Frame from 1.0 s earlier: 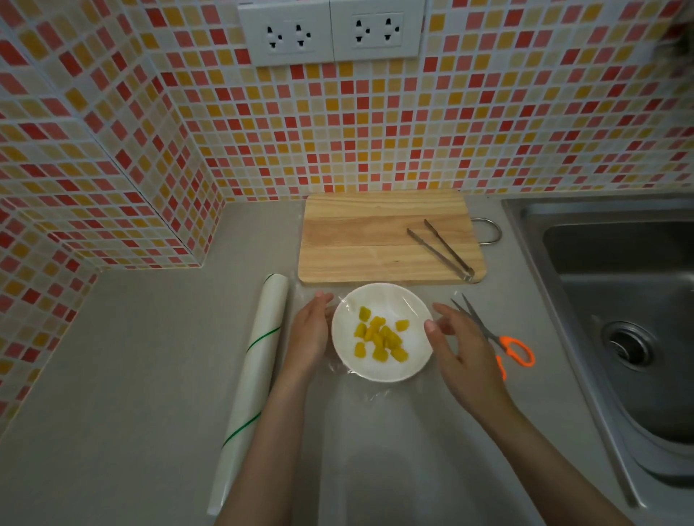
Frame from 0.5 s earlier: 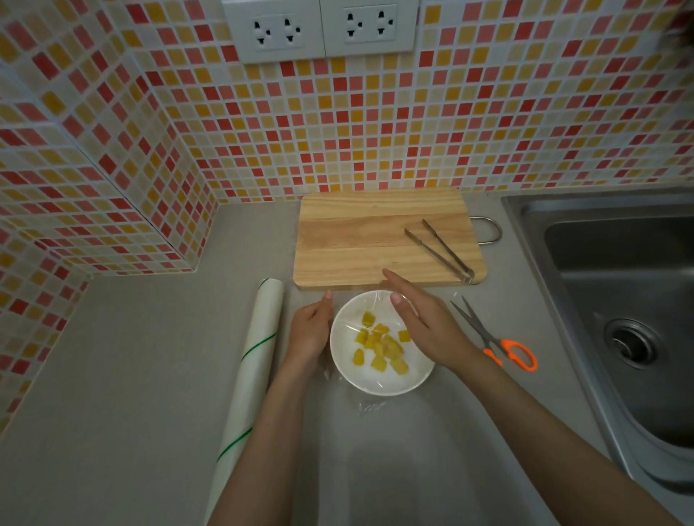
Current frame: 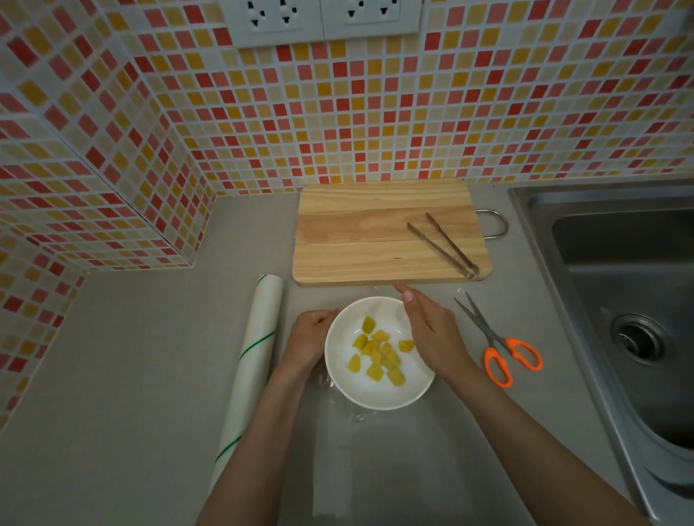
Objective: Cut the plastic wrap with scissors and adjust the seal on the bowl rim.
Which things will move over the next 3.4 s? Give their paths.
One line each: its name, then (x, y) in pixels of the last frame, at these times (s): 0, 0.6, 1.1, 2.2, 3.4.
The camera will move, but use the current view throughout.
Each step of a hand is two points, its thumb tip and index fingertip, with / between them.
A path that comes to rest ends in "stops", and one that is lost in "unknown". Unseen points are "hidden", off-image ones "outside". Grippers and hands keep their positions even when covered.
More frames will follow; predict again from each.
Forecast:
white bowl of yellow fruit cubes covered in plastic wrap: (381, 352) (381, 353) (378, 355) (381, 338) (386, 324)
left hand: (343, 307)/(346, 330) (327, 316)/(329, 310) (325, 356)/(326, 334) (313, 324)/(346, 302) (334, 287)/(355, 274)
right hand: (408, 293)/(395, 284) (440, 301)/(409, 300) (433, 306)/(397, 302) (445, 302)/(407, 289) (431, 275)/(399, 272)

